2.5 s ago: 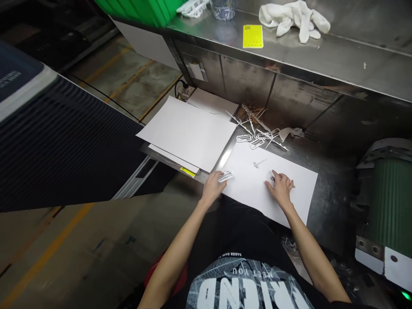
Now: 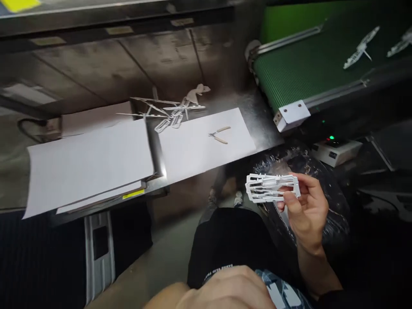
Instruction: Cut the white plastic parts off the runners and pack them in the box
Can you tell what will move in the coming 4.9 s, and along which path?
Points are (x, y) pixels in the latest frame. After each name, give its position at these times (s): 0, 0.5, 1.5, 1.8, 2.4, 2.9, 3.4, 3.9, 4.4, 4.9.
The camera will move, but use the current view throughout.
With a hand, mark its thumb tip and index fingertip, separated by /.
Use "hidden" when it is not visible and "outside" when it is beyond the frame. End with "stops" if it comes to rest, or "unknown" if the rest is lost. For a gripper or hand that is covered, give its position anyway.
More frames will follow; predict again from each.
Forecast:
stack of white plastic frames: (272, 188) (276, 226) (202, 242) (207, 236) (209, 197) (254, 208) (286, 188) (284, 194) (282, 192) (278, 199)
white plastic frame: hidden hidden hidden hidden hidden hidden (295, 202) (284, 199) (287, 198) hidden
right hand: (282, 192)/(290, 177) (286, 240)/(304, 230) (203, 261)/(224, 262) (209, 252)/(232, 252) (207, 213)/(227, 207) (250, 215)/(255, 210) (294, 202)/(292, 203) (283, 195)/(285, 197) (284, 193)/(285, 194) (280, 198)/(278, 196)

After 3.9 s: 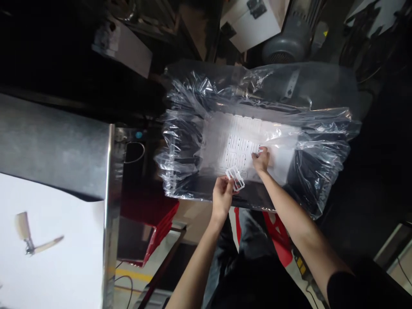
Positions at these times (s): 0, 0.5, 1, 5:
right hand: (254, 151)/(259, 148) (250, 151)/(254, 147) (245, 173)/(244, 169) unknown

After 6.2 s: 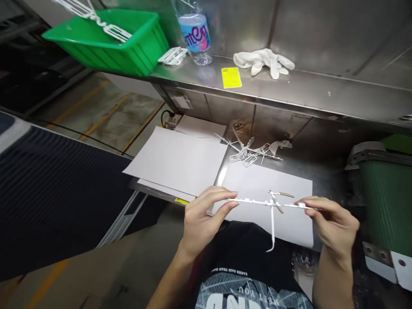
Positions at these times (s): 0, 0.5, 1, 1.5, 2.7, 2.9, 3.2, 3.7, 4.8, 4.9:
pair of white plastic frames on a runner: (270, 203) (272, 203) (266, 203) (263, 204) (260, 204) (259, 205) (259, 198) (257, 204) (252, 205) (251, 206)
left hand: (233, 202)/(238, 197) (220, 195)/(221, 182) (215, 209)/(211, 183) (210, 200)/(211, 189) (212, 192)/(200, 203) (210, 193)/(199, 205) (204, 197)/(199, 204) (200, 201)/(193, 212) (200, 196)/(192, 211) (203, 192)/(193, 210)
right hand: (301, 207)/(305, 203) (319, 221)/(330, 204) (318, 223)/(334, 210) (322, 230)/(319, 216) (320, 201)/(315, 211) (321, 205)/(317, 212) (309, 211)/(318, 183) (310, 212)/(317, 187) (309, 223)/(314, 189) (309, 222)/(309, 195)

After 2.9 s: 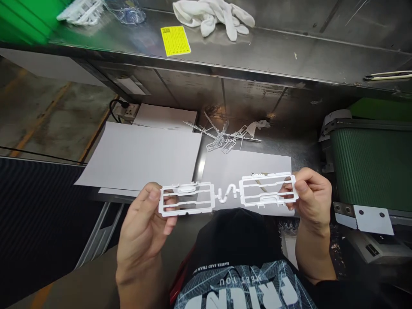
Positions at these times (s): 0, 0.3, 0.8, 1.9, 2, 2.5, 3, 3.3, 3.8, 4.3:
pair of white plastic frames on a runner: (227, 193) (224, 186) (222, 193) (216, 195) (216, 196) (217, 159) (213, 149) (204, 154) (207, 154) (207, 156)
left hand: (163, 191)/(158, 207) (154, 197)/(152, 207) (148, 204)/(144, 218) (151, 197)/(145, 216) (157, 191)/(147, 214) (126, 193)/(152, 209) (222, 213)/(234, 199) (225, 214)/(233, 209) (221, 208)/(232, 213) (240, 225)/(232, 216)
right hand: (292, 181)/(289, 188) (279, 189)/(287, 158) (281, 190)/(285, 163) (279, 203)/(282, 165) (279, 201)/(278, 173) (269, 182)/(268, 182) (248, 211)/(265, 196) (237, 218)/(255, 198) (236, 221)/(238, 201) (236, 220)/(244, 207)

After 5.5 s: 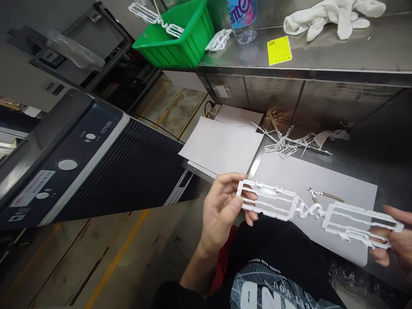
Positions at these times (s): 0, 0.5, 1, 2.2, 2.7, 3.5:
small cutting pliers with beige handles: (321, 198) (321, 198) (321, 198) (317, 195) (305, 205) (308, 204)
pair of white plastic frames on a runner: (311, 210) (302, 227) (293, 192) (290, 173) (299, 184) (304, 190)
left hand: (242, 198)/(247, 180) (239, 187)/(248, 203) (239, 177)/(247, 165) (269, 194)/(267, 176) (269, 198)/(274, 180) (278, 204)/(285, 186)

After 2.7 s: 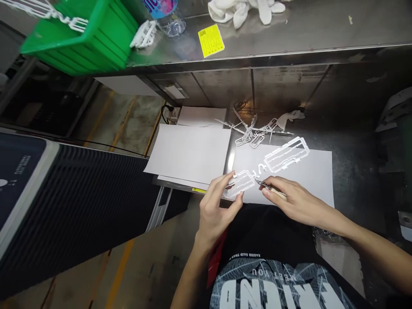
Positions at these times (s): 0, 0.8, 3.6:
small cutting pliers with beige handles: (269, 188) (273, 186) (288, 190)
pair of white plastic frames on a runner: (260, 170) (268, 174) hidden
left hand: (238, 191)/(236, 173) (249, 194)/(250, 175) (230, 185)/(218, 162)
right hand: (262, 190)/(260, 192) (269, 186)/(274, 199) (409, 192)/outside

